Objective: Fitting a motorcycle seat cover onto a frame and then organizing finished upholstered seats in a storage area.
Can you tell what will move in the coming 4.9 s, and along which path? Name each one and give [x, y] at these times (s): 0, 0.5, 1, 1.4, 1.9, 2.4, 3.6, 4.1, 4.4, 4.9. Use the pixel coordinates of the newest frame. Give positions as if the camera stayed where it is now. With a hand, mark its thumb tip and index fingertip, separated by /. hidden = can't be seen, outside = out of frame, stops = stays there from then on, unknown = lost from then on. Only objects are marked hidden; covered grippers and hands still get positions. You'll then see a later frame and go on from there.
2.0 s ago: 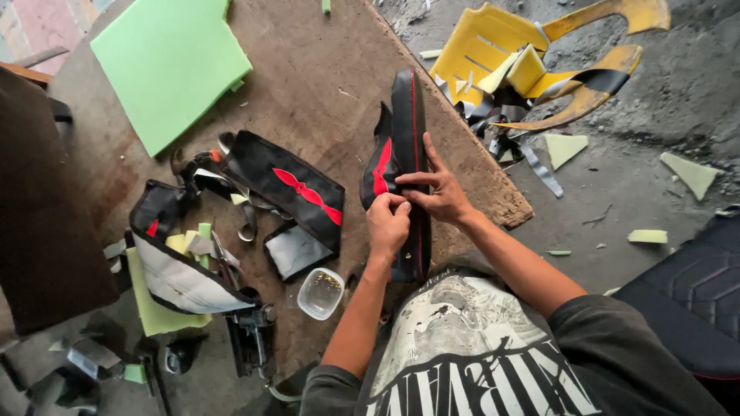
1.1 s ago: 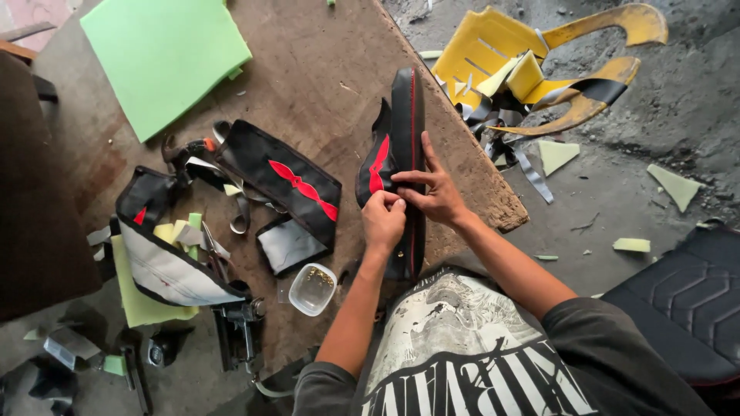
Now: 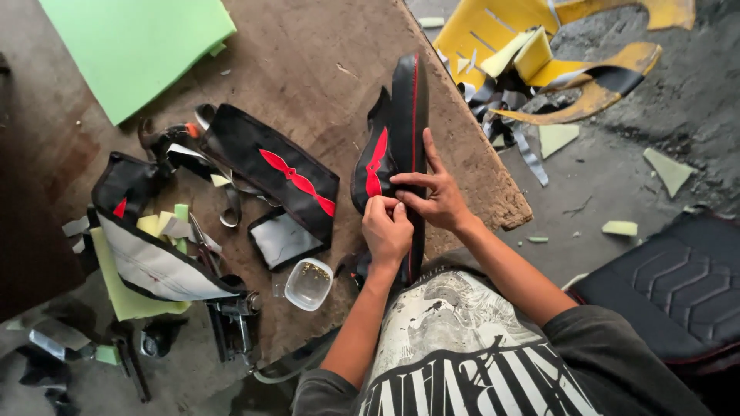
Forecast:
black seat cushion with red-trimmed cover: [397, 159] [392, 178] [397, 182] [396, 184] [399, 175] [399, 175] [401, 192] [430, 191] [446, 169] [400, 187]
metal pliers with red-black handles: [351, 272] [351, 283] [358, 296] [365, 262] [398, 250] [388, 244] [360, 284] [369, 298] stops
left hand: [400, 206]/[396, 208] [361, 285]/[350, 289] [370, 298]/[369, 291] [373, 278]/[361, 268] [406, 262]/[397, 255] [397, 254]/[391, 248] [368, 282]/[361, 280] [390, 269]/[397, 265] [345, 214]/[341, 196] [337, 165]/[296, 170]
right hand: [400, 193]/[395, 178] [400, 193]/[396, 178] [402, 194]/[399, 177] [402, 194]/[401, 178] [402, 193]/[401, 179] [403, 195]/[402, 178] [387, 122]/[389, 83] [457, 90]/[478, 77] [535, 120]/[547, 122] [485, 221]/[499, 212]

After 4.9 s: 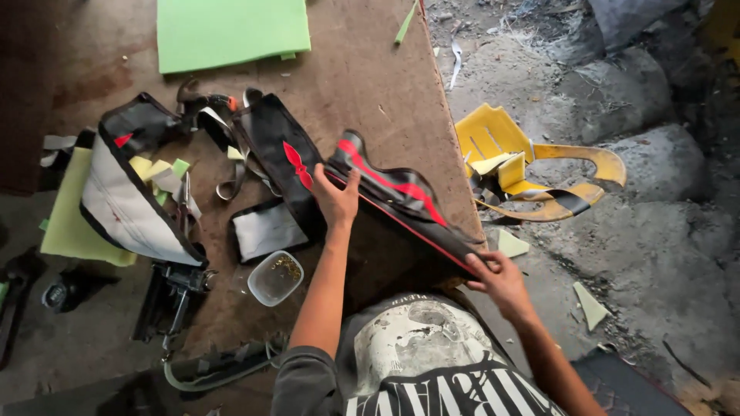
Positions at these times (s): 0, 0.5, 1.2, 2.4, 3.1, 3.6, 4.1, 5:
black seat cushion with red-trimmed cover: [404, 206] [391, 204] [398, 201] [399, 203] [394, 199] [395, 199] [393, 197] [387, 192]
left hand: [356, 172]/[319, 163] [380, 192]/[350, 175] [368, 199]/[354, 191] [364, 272]/[365, 262] [369, 257]/[368, 256] [383, 241]/[389, 236] [404, 229]/[401, 224] [405, 230]/[403, 231]
right hand: [466, 252]/[476, 255] [429, 270]/[433, 270] [407, 224]/[414, 220] [407, 236]/[420, 234] [406, 235]/[419, 234] [406, 232]/[420, 232] [406, 237]/[425, 237] [406, 237]/[425, 237]

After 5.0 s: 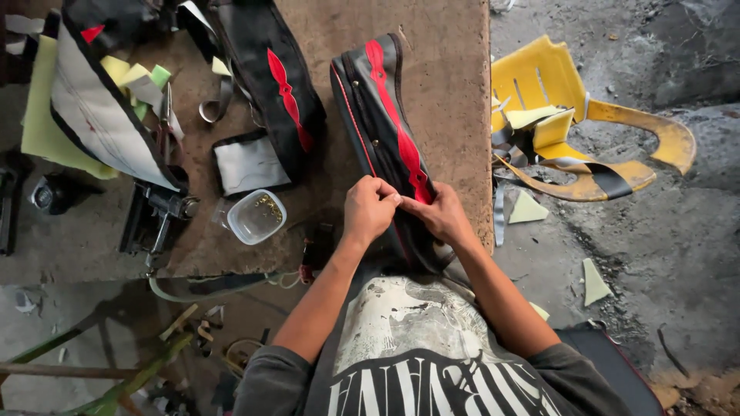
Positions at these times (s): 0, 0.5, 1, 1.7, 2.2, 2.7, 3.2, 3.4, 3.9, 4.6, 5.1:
metal pliers with red-black handles: [312, 257] [312, 257] [312, 257] [312, 257] [317, 257] [321, 257] [386, 230] [387, 229] [383, 219] [378, 227] [385, 221]
left hand: [397, 197]/[395, 197] [394, 198]/[394, 194] [394, 200]/[394, 196] [394, 202]/[391, 202] [335, 218]/[309, 213] [339, 244]/[331, 242] [389, 241]/[382, 226] [389, 242]/[380, 222] [384, 232]/[378, 216] [381, 240]/[375, 219] [386, 233]/[380, 213]

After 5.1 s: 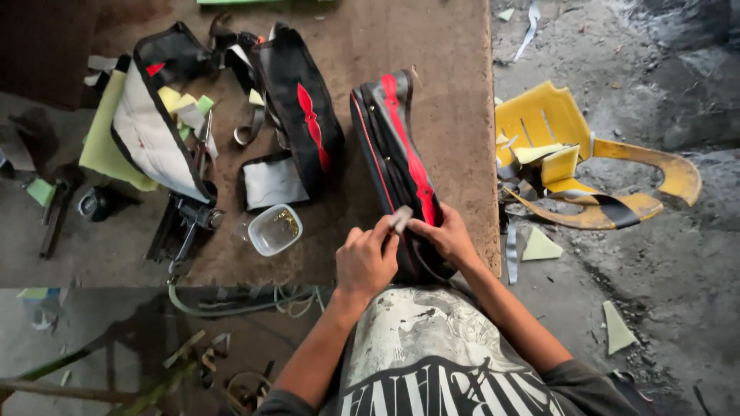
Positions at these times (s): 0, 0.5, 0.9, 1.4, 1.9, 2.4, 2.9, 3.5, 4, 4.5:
black seat cushion with red-trimmed cover: [397, 171] [399, 172] [396, 174] [395, 149] [399, 146] [397, 146] [399, 146] [399, 143] stops
metal pliers with red-black handles: [395, 225] [393, 225] [343, 237] [349, 261] stops
left hand: [397, 238]/[391, 219] [396, 236]/[389, 222] [351, 235]/[348, 238] [336, 264]/[341, 257] [363, 249]/[367, 242] [379, 253]/[381, 246] [390, 242]/[392, 237] [414, 234]/[414, 229] stops
right hand: [409, 226]/[422, 221] [406, 231]/[422, 222] [410, 255]/[425, 236] [397, 225]/[416, 206] [405, 239]/[424, 227] [401, 242]/[421, 226] [404, 241]/[423, 226] [402, 244]/[419, 229] [406, 240]/[420, 225] [405, 238]/[417, 222]

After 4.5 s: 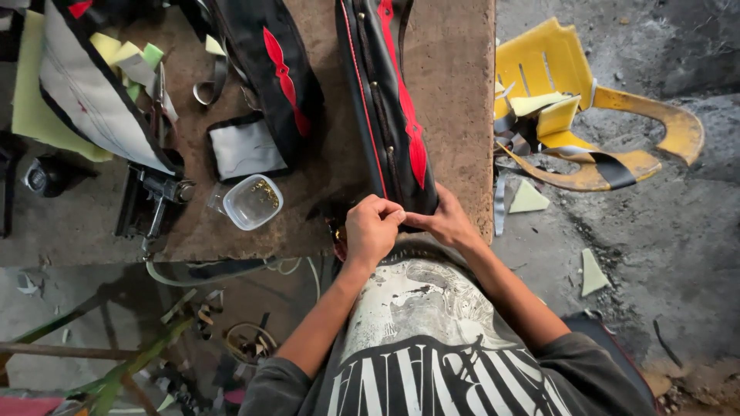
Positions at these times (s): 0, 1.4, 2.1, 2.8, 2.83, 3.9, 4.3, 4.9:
black seat cushion with red-trimmed cover: [384, 109] [383, 113] [384, 112] [381, 115] [381, 112] [394, 132] [378, 140] [415, 132]
metal pliers with red-black handles: [336, 233] [364, 236] [386, 242] [379, 239] [379, 239] [309, 234] stops
left hand: [402, 214]/[401, 213] [370, 248]/[363, 232] [381, 251]/[380, 235] [382, 251]/[376, 234] [383, 252]/[378, 236] [282, 217]/[282, 213] [259, 201]/[257, 194] [276, 203]/[276, 198]
right hand: [395, 219]/[409, 201] [402, 225]/[398, 199] [401, 227]/[397, 199] [400, 227]/[397, 197] [400, 227]/[397, 197] [411, 227]/[415, 204] [395, 240]/[404, 208] [417, 218]/[425, 202]

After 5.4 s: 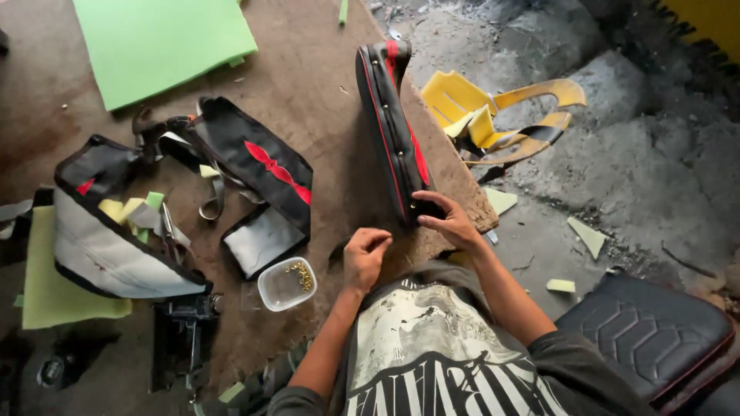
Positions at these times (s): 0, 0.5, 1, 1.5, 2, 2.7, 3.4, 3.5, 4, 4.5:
metal pliers with red-black handles: [356, 269] [356, 269] [356, 269] [356, 269] [356, 269] [348, 257] [404, 240] stops
left hand: [392, 240]/[389, 234] [414, 228]/[414, 221] [416, 226]/[414, 225] [412, 227]/[404, 228] [414, 224]/[406, 226] [362, 272]/[342, 269] [404, 257]/[394, 248] [405, 263]/[397, 253] [401, 257]/[394, 250] [400, 257]/[391, 252]
right hand: [416, 220]/[416, 193] [417, 225]/[414, 192] [417, 224]/[412, 196] [418, 226]/[409, 208] [415, 225]/[406, 210] [410, 226]/[404, 210] [413, 226]/[405, 210] [409, 224]/[402, 210] [414, 227]/[406, 208] [420, 227]/[412, 207]

